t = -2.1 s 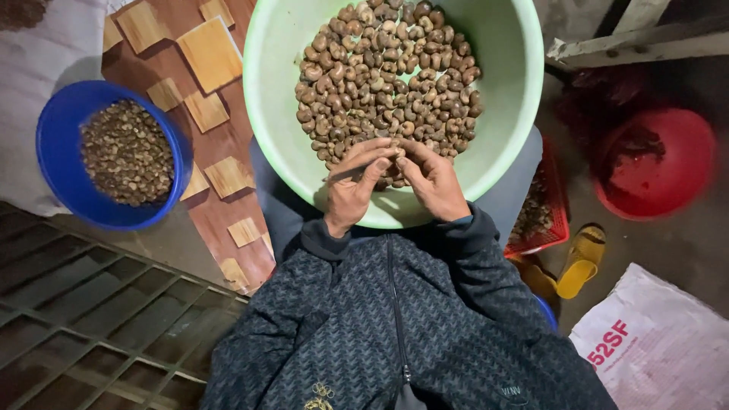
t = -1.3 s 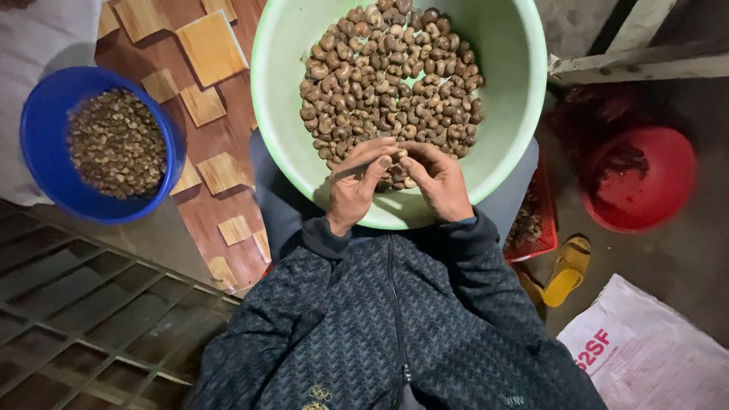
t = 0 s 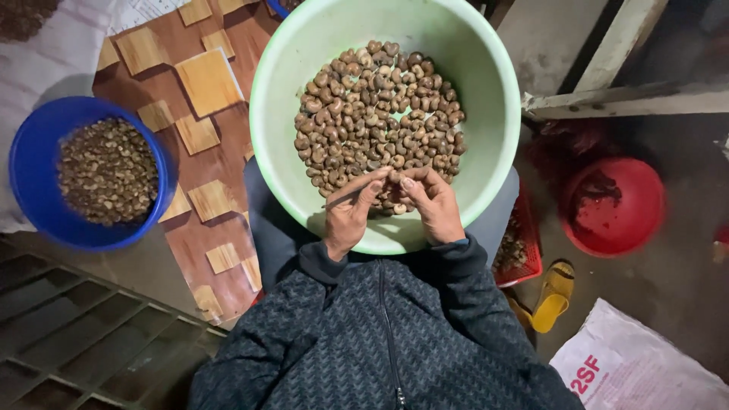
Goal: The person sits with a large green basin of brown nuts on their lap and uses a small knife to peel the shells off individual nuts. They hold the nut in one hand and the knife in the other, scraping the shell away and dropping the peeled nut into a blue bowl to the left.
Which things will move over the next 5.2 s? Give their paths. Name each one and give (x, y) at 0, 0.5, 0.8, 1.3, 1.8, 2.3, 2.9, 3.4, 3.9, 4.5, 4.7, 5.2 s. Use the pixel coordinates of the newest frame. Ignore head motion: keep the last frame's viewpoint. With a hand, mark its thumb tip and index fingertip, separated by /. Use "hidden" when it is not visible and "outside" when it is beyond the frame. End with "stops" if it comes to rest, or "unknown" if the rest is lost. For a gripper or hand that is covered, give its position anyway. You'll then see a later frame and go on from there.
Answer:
small dark knife: (349, 197) (355, 201) (355, 202) (351, 196) (355, 194) (354, 199) (350, 197) (346, 196) (341, 194) (340, 188) (333, 187) (322, 199)
cashew nut: (395, 177) (395, 180) (396, 178) (392, 180) (396, 180) (395, 181) (397, 181) (394, 181) (521, 207) hidden hidden hidden
left hand: (375, 185)/(388, 173) (382, 189)/(393, 176) (383, 190)/(394, 179) (373, 184)/(386, 173) (378, 182)/(392, 175) (382, 186)/(393, 176) (379, 187)/(389, 177) (374, 186)/(384, 174) (376, 189)/(382, 177) (372, 179)/(380, 175) (362, 184)/(369, 168) (346, 184)/(348, 171)
right hand: (404, 179)/(402, 172) (401, 184)/(401, 173) (401, 185)/(398, 170) (397, 184)/(392, 173) (398, 187)/(394, 175) (398, 186)/(396, 173) (399, 186)/(394, 166) (398, 185)/(392, 171) (522, 209)/(523, 203) (521, 350)/(534, 349) (550, 273)/(550, 262) (382, 131)/(381, 126)

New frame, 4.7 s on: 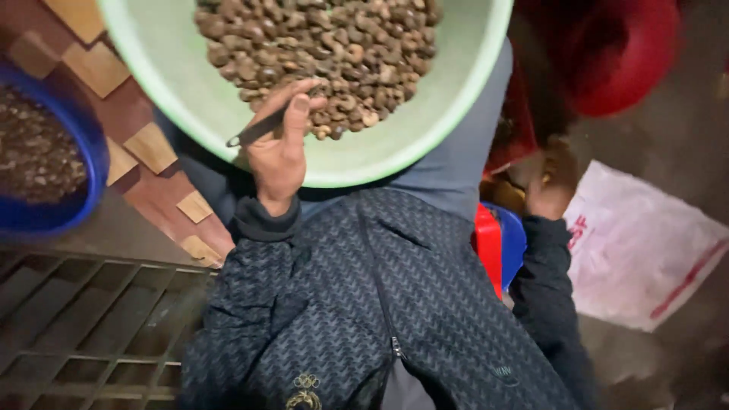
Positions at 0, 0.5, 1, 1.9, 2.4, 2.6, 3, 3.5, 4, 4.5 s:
small dark knife: (264, 125) (258, 142) (254, 144) (281, 141) (287, 144) (281, 143) (283, 144) (288, 144) (289, 144) (279, 140)
left hand: (301, 112)/(306, 85) (282, 115)/(279, 95) (272, 114)/(278, 93) (319, 121)/(328, 99) (320, 123)/(328, 103) (317, 121)/(326, 102) (316, 122)/(324, 103) (323, 124)/(331, 106) (323, 123)/(330, 103) (315, 122)/(323, 106)
right hand: (547, 161)/(548, 148) (317, 19)/(314, 11) (332, 34)/(326, 28) (334, 116)/(323, 84) (335, 116)/(331, 88) (333, 118)/(329, 91) (334, 119)/(337, 99) (340, 113)/(342, 98) (334, 118)/(337, 95) (333, 119)/(338, 99)

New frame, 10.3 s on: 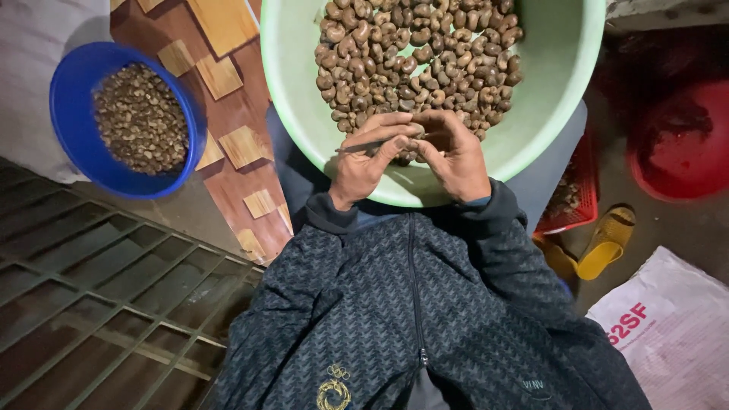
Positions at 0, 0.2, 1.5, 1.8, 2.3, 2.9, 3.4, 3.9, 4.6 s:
small dark knife: (364, 146) (363, 144) (351, 132) (355, 138) (355, 129) (355, 130) (365, 150) stops
brown cashew nut: hidden hidden hidden hidden hidden (416, 76) (417, 128) stops
left hand: (407, 141)/(414, 131) (399, 133)/(408, 121) (382, 122)/(391, 105) (384, 130)/(403, 120) (375, 114)/(392, 103) (377, 115)/(393, 103) (401, 135)/(412, 119) (390, 137)/(406, 122) (392, 135)/(406, 119)
right hand: (414, 142)/(416, 115) (413, 144)/(417, 117) (618, 181)/(631, 168) (480, 71)/(478, 52) (425, 58)/(428, 39) (412, 75)/(416, 68) (423, 135)/(417, 111) stops

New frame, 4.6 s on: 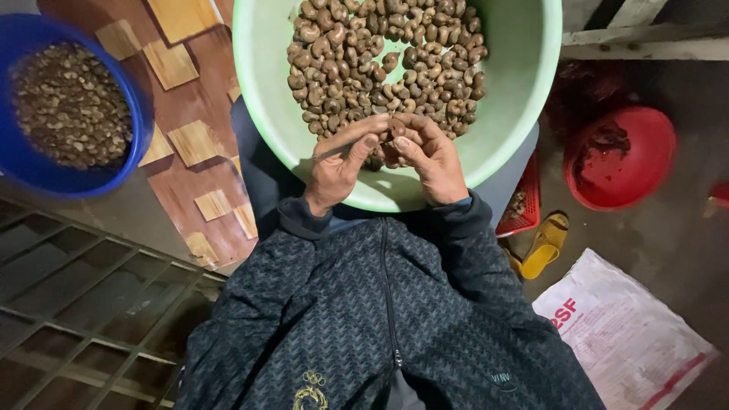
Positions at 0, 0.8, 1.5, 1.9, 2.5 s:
left hand: (370, 138)/(385, 123) (372, 138)/(387, 124) (373, 145)/(387, 132) (373, 144)/(391, 135) (375, 143)/(394, 137)

